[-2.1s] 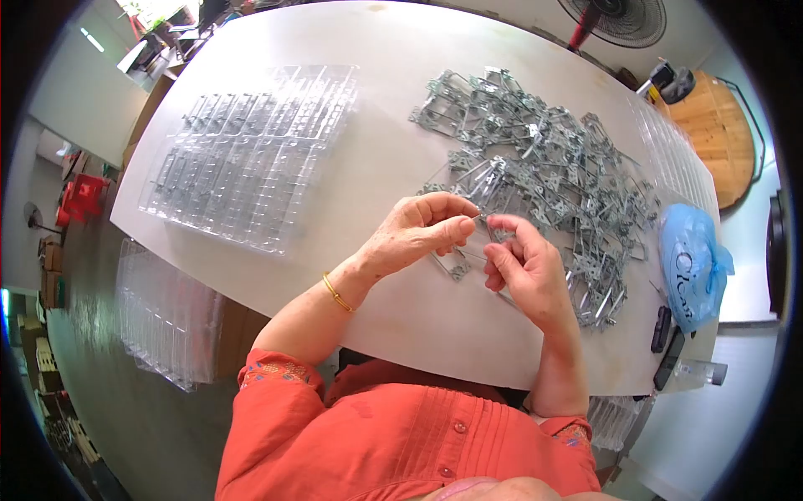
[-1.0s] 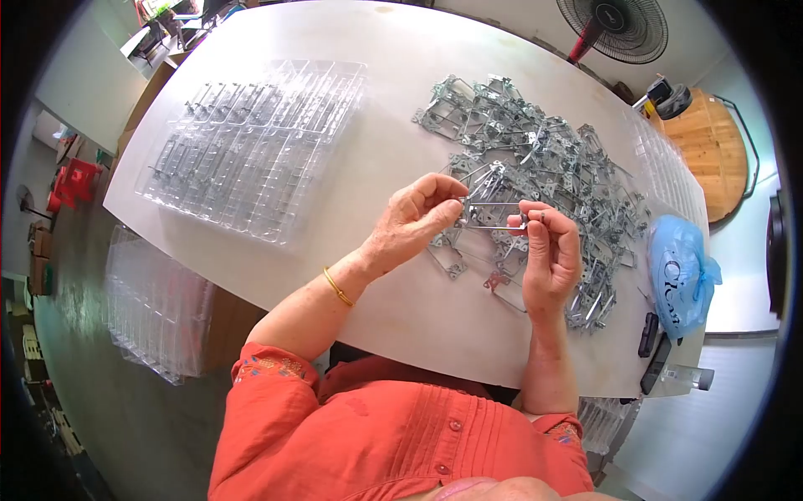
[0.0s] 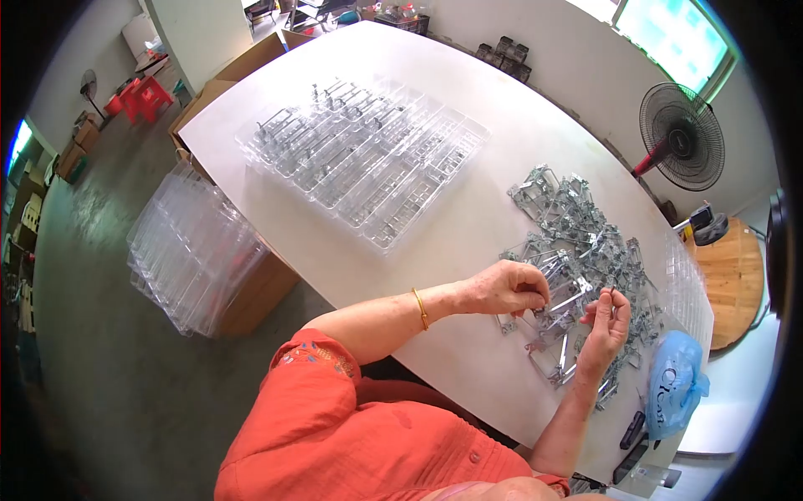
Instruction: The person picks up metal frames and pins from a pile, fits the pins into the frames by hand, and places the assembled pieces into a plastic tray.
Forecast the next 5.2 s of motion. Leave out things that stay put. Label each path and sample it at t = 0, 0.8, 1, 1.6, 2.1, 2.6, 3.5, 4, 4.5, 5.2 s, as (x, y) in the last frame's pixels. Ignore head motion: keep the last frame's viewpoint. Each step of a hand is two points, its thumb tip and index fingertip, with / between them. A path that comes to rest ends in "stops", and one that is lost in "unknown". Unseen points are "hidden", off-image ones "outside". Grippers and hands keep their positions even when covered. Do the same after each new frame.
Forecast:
metal frame with two rods: (552, 304) (424, 196) (366, 169) (370, 166) (366, 174) (367, 176) stops
metal frame with two rods: hidden hidden hidden hidden hidden hidden hidden (526, 258) (560, 259) (557, 252)
small metal pin: (612, 302) (424, 379) (426, 378) (426, 372) (425, 373) (428, 372) (426, 372) (426, 373) hidden hidden
left hand: (544, 305)/(545, 305) (421, 192)/(426, 193) (353, 176)/(354, 179) (355, 173)/(353, 172) (353, 182)/(353, 180) (431, 205)/(432, 201) (525, 259)/(519, 242) (529, 245)/(522, 235) (565, 253)/(557, 248) (561, 250)/(554, 246)
right hand: (606, 297)/(605, 290) (436, 383)/(437, 378) (437, 382)/(438, 378) (437, 378)/(438, 374) (437, 378)/(439, 374) (438, 378)/(441, 374) (438, 383)/(442, 376) (435, 387)/(442, 377) (428, 392)/(438, 376) (435, 387)/(440, 377)

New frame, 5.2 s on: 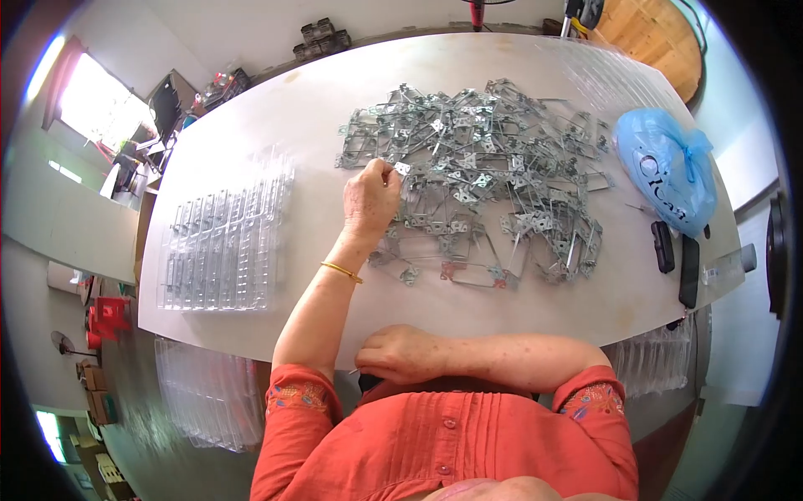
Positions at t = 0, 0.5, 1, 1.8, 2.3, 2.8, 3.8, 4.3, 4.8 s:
metal frame with two rods: (398, 177) (392, 161) (364, 228) (353, 242) (351, 243) (347, 245) (342, 247) stops
small metal pin: hidden (354, 372) (354, 361) (352, 200) (356, 207) (357, 215) (374, 189) (353, 212) (351, 221)
left hand: (397, 173)/(391, 174) (386, 155)/(383, 155) (356, 195)/(367, 204) (343, 210)/(357, 211) (344, 212)/(357, 216) (352, 225)/(356, 216) (334, 224)/(349, 218) (319, 217)/(342, 217) (331, 229)/(341, 216)
right hand: (373, 377)/(370, 366) (372, 375)/(371, 366) (367, 366)/(363, 360) (369, 201)/(364, 196) (372, 209)/(369, 205) (370, 218)/(371, 214) (376, 194)/(375, 186) (366, 213)/(364, 208) (361, 218)/(386, 224)

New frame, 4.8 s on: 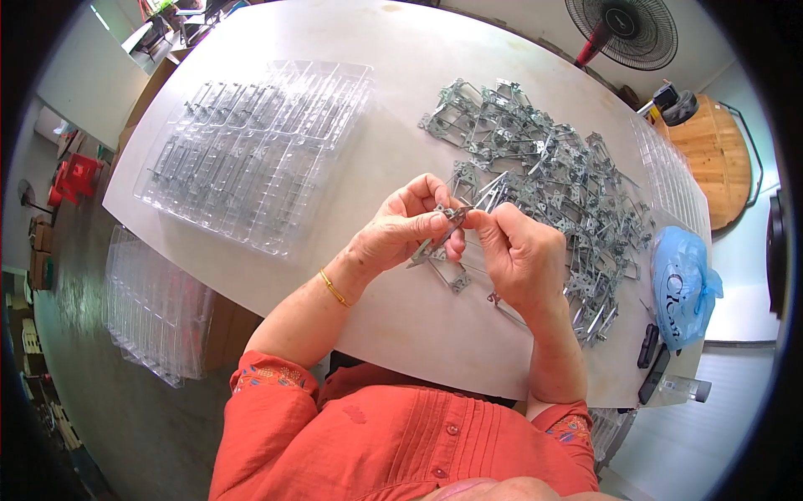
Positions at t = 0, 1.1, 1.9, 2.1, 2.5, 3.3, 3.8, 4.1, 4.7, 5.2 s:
metal frame with two rods: (434, 237) (446, 241) (447, 221) (450, 226) (461, 216) (464, 206) (451, 211) (456, 217) (463, 211) (475, 215)
small metal pin: (462, 214) (482, 250) (472, 205) (470, 210) (495, 207) (505, 202) (530, 199) (499, 190) (494, 189) (490, 194)
left hand: (444, 215)/(450, 201) (458, 246)/(471, 234) (444, 214)/(467, 187) (450, 228)/(472, 194) (447, 212)/(447, 175) (423, 179)/(443, 189) (438, 193)/(440, 208) (443, 198)/(446, 214) (451, 212)/(457, 222) (463, 231)/(459, 238)
right hand: (479, 219)/(499, 238) (482, 212)/(479, 227) (493, 213)/(496, 210) (482, 220)/(489, 216) (517, 201)/(519, 204) (505, 207)/(522, 212) (529, 197)/(538, 193) (514, 201)/(527, 196) (507, 205)/(520, 200) (510, 204)/(497, 193)

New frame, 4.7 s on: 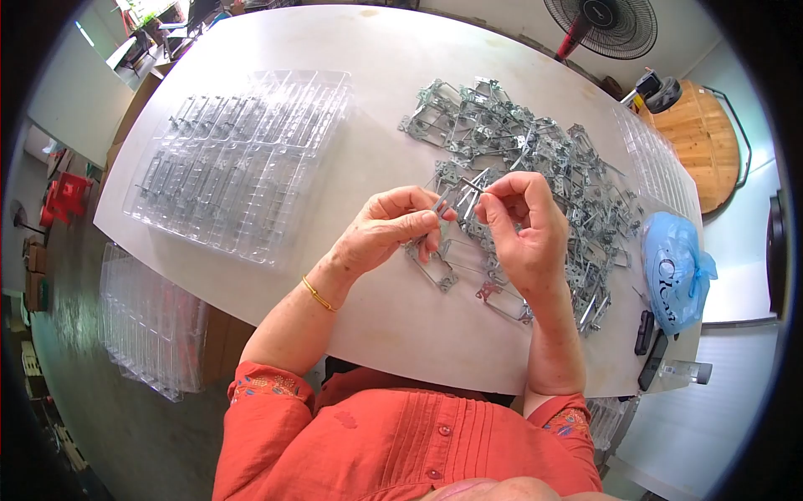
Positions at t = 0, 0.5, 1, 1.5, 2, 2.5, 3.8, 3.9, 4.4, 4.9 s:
metal frame with two rods: (443, 209) (455, 213) (458, 233) (437, 208) (437, 211) (447, 210) (449, 237) (442, 220) (443, 213) (448, 216)
small metal pin: (473, 185) (469, 190) (477, 216) (491, 194) (479, 187) (478, 188) (496, 196) (501, 187) (474, 190) (469, 208)
left hand: (431, 211)/(438, 220) (444, 229)/(442, 236) (452, 249)/(448, 252) (419, 205)/(423, 217) (416, 205)/(421, 217) (429, 220)/(428, 233) (435, 239)/(430, 250) (426, 216)/(421, 231) (423, 214)/(422, 227) (438, 226)/(445, 234)
right hand: (487, 200)/(499, 194) (490, 200)/(476, 190) (484, 217)/(493, 224) (507, 189)/(511, 186) (493, 194)/(502, 192) (488, 194)/(495, 202) (509, 174)/(502, 183) (520, 174)/(515, 179) (477, 199)/(486, 203) (482, 194)/(488, 215)

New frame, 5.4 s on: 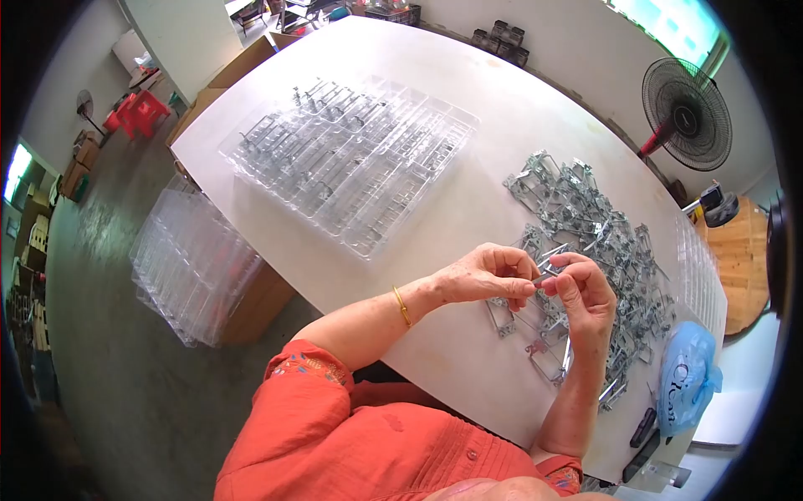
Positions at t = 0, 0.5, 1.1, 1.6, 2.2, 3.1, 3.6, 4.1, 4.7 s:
metal frame with two rods: (538, 281) (558, 269) (553, 278) (535, 258) (391, 113) (384, 115) (392, 120) (404, 130) (404, 130)
small metal pin: (551, 271) (594, 264) (583, 271) (494, 327) (399, 372) (396, 365) (397, 365) hidden hidden
left hand: (534, 287)/(527, 292) (530, 259)/(536, 257) (531, 274)/(530, 274) (534, 255)/(534, 257) (374, 115)/(367, 116) (383, 121)/(378, 119) (383, 115)/(376, 118) (505, 245)/(505, 236) (507, 247)/(500, 243)
right hand: (563, 275)/(561, 277) (605, 272)/(599, 275) (597, 275)/(590, 278) (581, 303)/(578, 306) (408, 374)/(417, 368) (407, 369)/(414, 364) (408, 368)/(416, 365) (408, 373)/(420, 368) (404, 379)/(415, 370)

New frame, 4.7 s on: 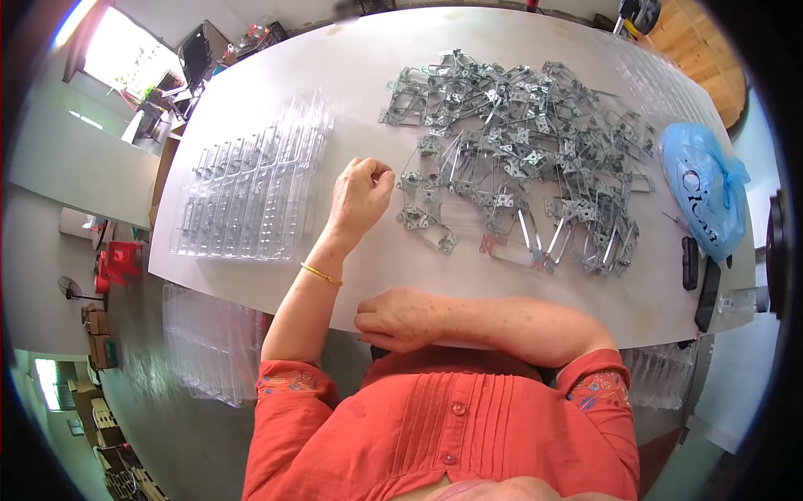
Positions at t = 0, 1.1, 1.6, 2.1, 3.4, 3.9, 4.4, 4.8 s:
metal frame with two rods: (419, 164) (424, 156) (405, 164) (426, 185) (439, 200) (447, 191) (454, 193) (464, 200)
small metal pin: hidden hidden (355, 325) (440, 153) (464, 172) (501, 200) (459, 178) (466, 186)
left hand: (392, 174)/(388, 174) (412, 157)/(414, 164) (386, 172)/(393, 165) (403, 201)/(412, 195) (438, 188)/(446, 199) (441, 195)/(441, 198) (453, 208)/(441, 202) (461, 219)/(447, 204)
right hand: (368, 340)/(375, 328) (370, 334)/(372, 328) (370, 322)/(376, 315) (456, 152)/(457, 153) (478, 180)/(479, 174) (478, 186)/(480, 186) (471, 183)/(467, 180) (473, 191)/(473, 192)

